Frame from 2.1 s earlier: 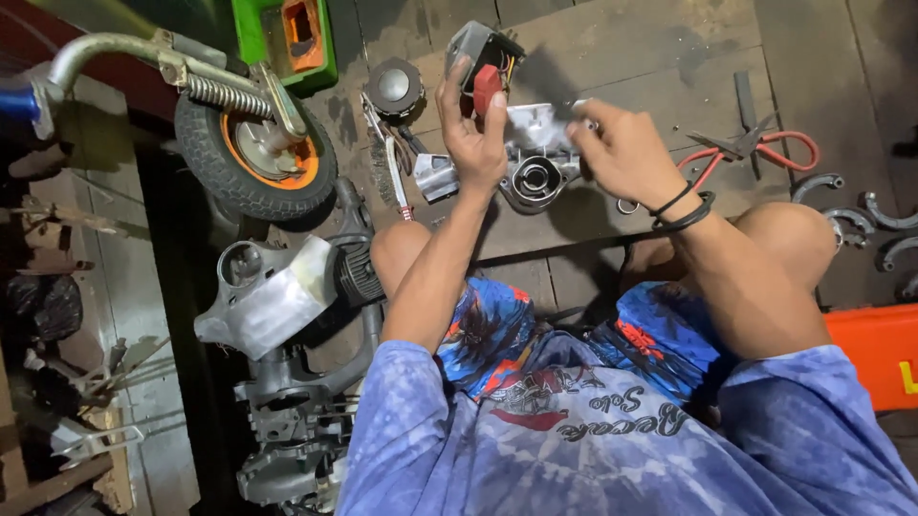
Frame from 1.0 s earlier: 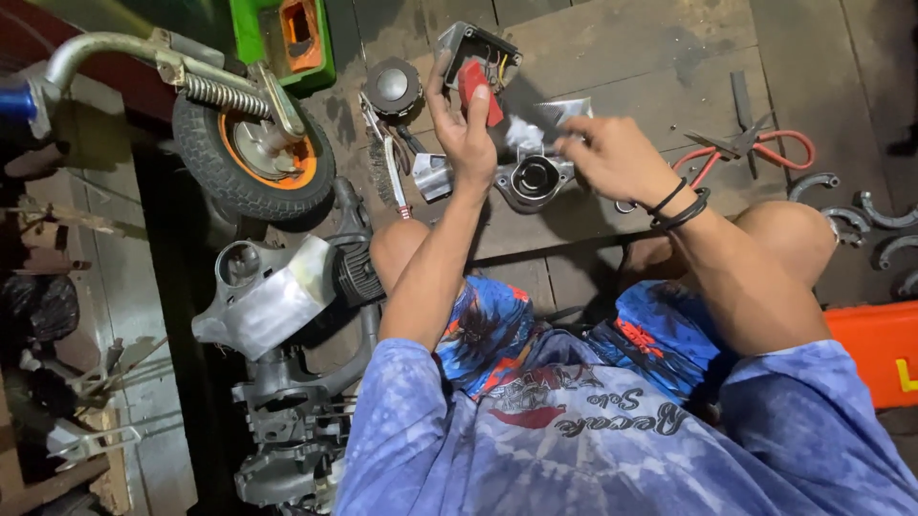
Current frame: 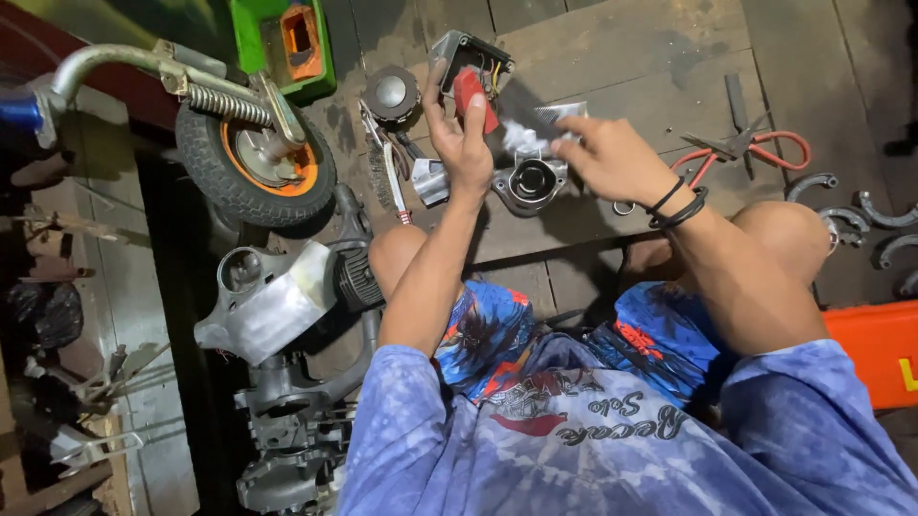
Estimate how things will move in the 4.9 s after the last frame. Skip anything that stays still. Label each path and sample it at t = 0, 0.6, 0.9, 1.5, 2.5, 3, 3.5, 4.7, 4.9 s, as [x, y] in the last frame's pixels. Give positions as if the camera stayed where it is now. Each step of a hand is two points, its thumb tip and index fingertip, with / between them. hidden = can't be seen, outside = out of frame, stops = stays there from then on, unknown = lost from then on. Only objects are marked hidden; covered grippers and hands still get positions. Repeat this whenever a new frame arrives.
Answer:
grey metal housing with wired red module: [472, 70] [470, 72] [472, 72] [478, 73] [485, 103] [500, 115] [513, 119] [505, 118] [491, 117]
black flat brush: [528, 113] [547, 90] [542, 91] [532, 114] [591, 68] [606, 54] [613, 61] [579, 95] [584, 84]
left hand: [478, 102]/[443, 64] [482, 104]/[445, 66] [483, 105]/[446, 68] [488, 106]/[454, 67] [461, 114]/[463, 65] [482, 133]/[491, 77] [492, 138]/[504, 84] [483, 128]/[498, 77] [466, 124]/[484, 80]
right hand: [562, 147]/[557, 136] [565, 131]/[570, 116] [565, 133]/[566, 128] [561, 149]/[560, 140] [615, 96]/[607, 74] [636, 73]/[626, 51] [642, 78]/[625, 55] [605, 108]/[590, 88] [621, 98]/[605, 78]

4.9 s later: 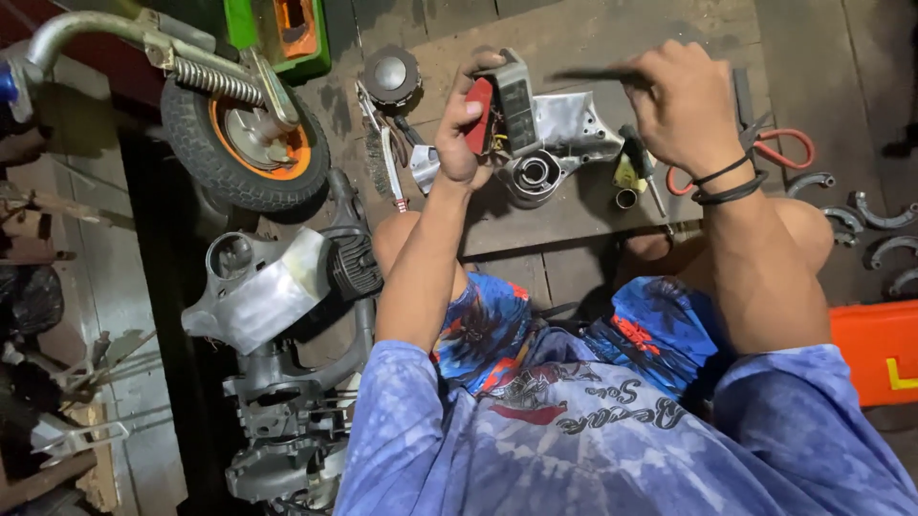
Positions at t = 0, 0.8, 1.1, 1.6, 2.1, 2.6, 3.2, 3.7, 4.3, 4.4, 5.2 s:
grey metal housing with wired red module: [503, 105] [512, 99] [509, 86] [495, 73] [512, 52] [518, 46] [514, 46] [521, 42] [536, 38] stops
black flat brush: [600, 75] [581, 99] [592, 94] [583, 95] [575, 101] [606, 57] [593, 61] [601, 55] [631, 29] [610, 50] [613, 54]
left hand: [477, 111]/[498, 65] [489, 99]/[509, 53] [483, 86]/[487, 43] [489, 82]/[480, 44] [507, 65]/[484, 26] [516, 66]/[491, 24] [519, 66]/[490, 24] [517, 59]/[491, 20] [532, 59]/[505, 19] [533, 57]/[503, 17] [539, 52]/[506, 11]
right hand: [637, 90]/[622, 69] [624, 108]/[599, 89] [625, 105]/[605, 86] [629, 102]/[615, 86] [612, 110]/[603, 100] [639, 82]/[634, 62] [628, 85]/[625, 66] [636, 80]/[628, 58] [668, 58]/[658, 29] [653, 80]/[637, 45] [652, 83]/[640, 52]

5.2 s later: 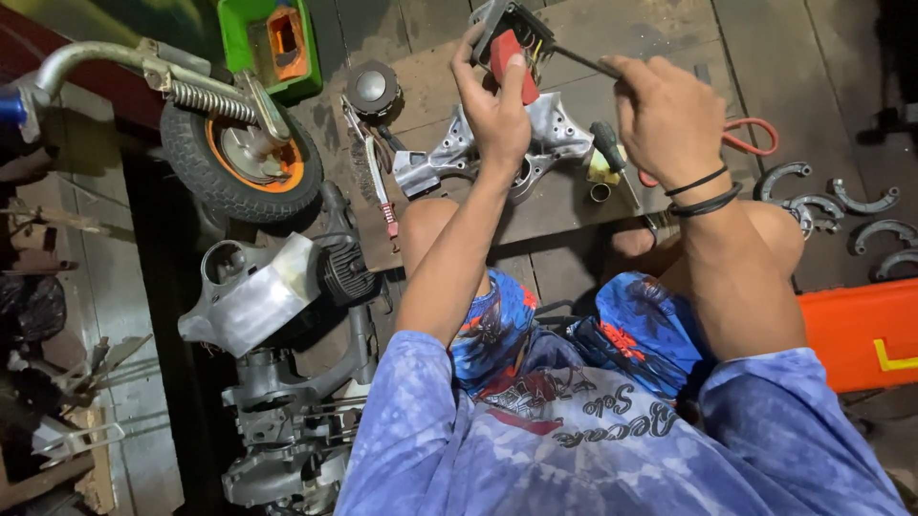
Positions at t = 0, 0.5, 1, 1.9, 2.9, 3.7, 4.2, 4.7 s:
grey metal housing with wired red module: [514, 46] [558, 90] [568, 85] [567, 83] [538, 103] [522, 107] stops
black flat brush: [587, 62] [607, 34] [629, 34] [628, 26] [561, 71] [590, 30] [578, 42] [576, 36]
left hand: [516, 64]/[482, 27] [545, 75]/[543, 48] [513, 150]/[520, 104] [496, 108]/[498, 71] [533, 125]/[540, 105] [495, 115]/[523, 111] [510, 120]/[529, 106] [514, 118]/[533, 108]
right hand: [626, 87]/[612, 58] [581, 84]/[575, 82] [598, 73]/[592, 79] [598, 70]/[587, 77] [555, 130]/[567, 100] [590, 97]/[571, 86] [549, 116]/[551, 85] [542, 120]/[566, 49]

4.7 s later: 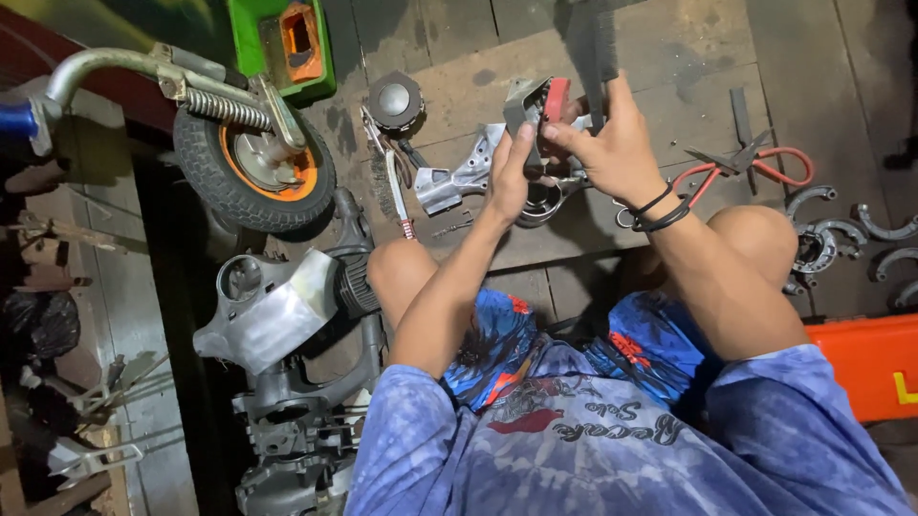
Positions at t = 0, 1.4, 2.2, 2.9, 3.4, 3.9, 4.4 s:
grey metal housing with wired red module: [538, 120] [536, 118] [538, 118] [538, 119] [535, 139] [540, 132] [542, 133]
black flat brush: [592, 50] [599, 51] [606, 49] [578, 52] [533, 100] [597, 50] [599, 52]
left hand: [525, 130]/[544, 119] [506, 116]/[542, 112] [513, 122]/[540, 118] [511, 123]/[537, 115] [505, 120]/[535, 115] [509, 119]/[543, 118] [523, 130]/[544, 114]
right hand: [554, 134]/[582, 63] [563, 124]/[578, 73] [565, 121]/[590, 72] [550, 135]/[593, 89] [565, 134]/[553, 95] [575, 115]/[578, 80] [580, 113]/[578, 90]

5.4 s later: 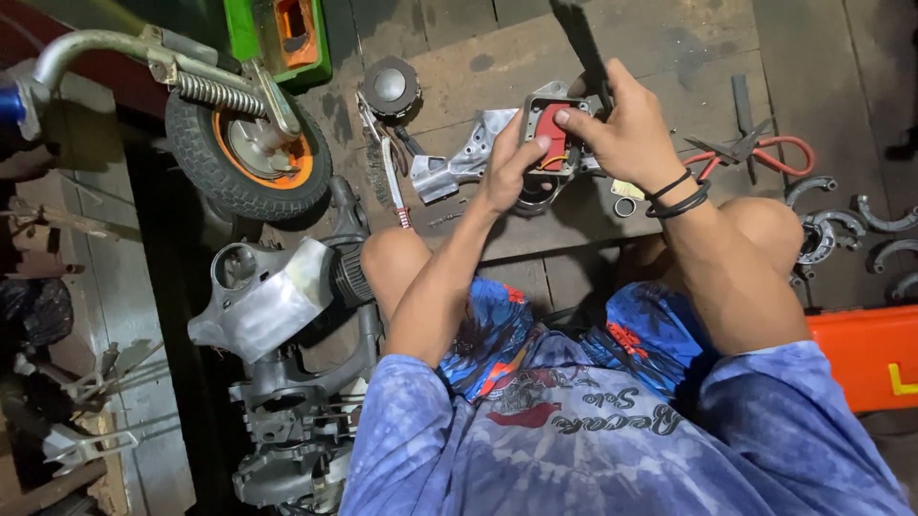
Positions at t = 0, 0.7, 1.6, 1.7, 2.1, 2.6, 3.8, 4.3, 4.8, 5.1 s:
grey metal housing with wired red module: [552, 132] [542, 120] [554, 111] [552, 109] [559, 114] [549, 112] [544, 110] [540, 111] [551, 111] [558, 117]
black flat brush: [582, 47] [608, 36] [615, 34] [593, 46] [567, 68] [625, 36] [627, 30] [627, 33] [639, 39] [614, 40]
left hand: [541, 145]/[554, 117] [544, 137]/[544, 102] [532, 125]/[542, 90] [542, 130]/[531, 72] [553, 149]/[534, 93] [541, 150]/[527, 75] [546, 131]/[518, 85] [553, 132]/[519, 81] [571, 146]/[536, 83] [559, 153]/[537, 78]
right hand: [567, 118]/[583, 88] [583, 102]/[589, 90] [580, 99]/[598, 72] [569, 113]/[592, 89] [574, 127]/[592, 105] [600, 112]/[605, 90] [618, 69]/[607, 80] [607, 68]/[597, 75] [580, 88]/[600, 70] [577, 93]/[603, 84]

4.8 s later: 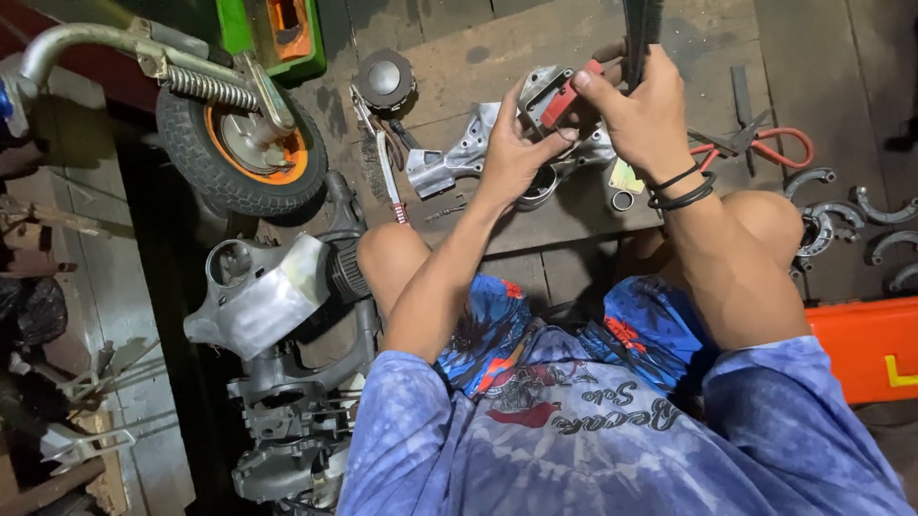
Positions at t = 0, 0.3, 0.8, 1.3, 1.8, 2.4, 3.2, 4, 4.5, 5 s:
grey metal housing with wired red module: [551, 103] [558, 109] [552, 130] [546, 122] [547, 129] [545, 137] [546, 127] [543, 128] [525, 104] [540, 130]
black flat brush: [641, 29] [615, 30] [594, 44] [556, 74] [565, 70] [556, 75] [579, 39] [585, 51] [579, 48] [547, 81]
left hand: [570, 140]/[535, 75] [558, 146]/[537, 70] [528, 141]/[528, 67] [522, 121]/[525, 76] [524, 123]/[534, 87] [531, 128]/[540, 104] [523, 123]/[535, 75] [519, 122]/[526, 82] [501, 109]/[483, 58] [523, 120]/[533, 89]
right hand: [581, 79]/[601, 61] [577, 85]/[604, 75] [581, 105]/[610, 86] [591, 109]/[586, 86] [585, 115]/[592, 86] [576, 125]/[585, 109] [596, 108]/[590, 88] [588, 109]/[594, 88] [564, 127]/[562, 79] [587, 111]/[569, 82]

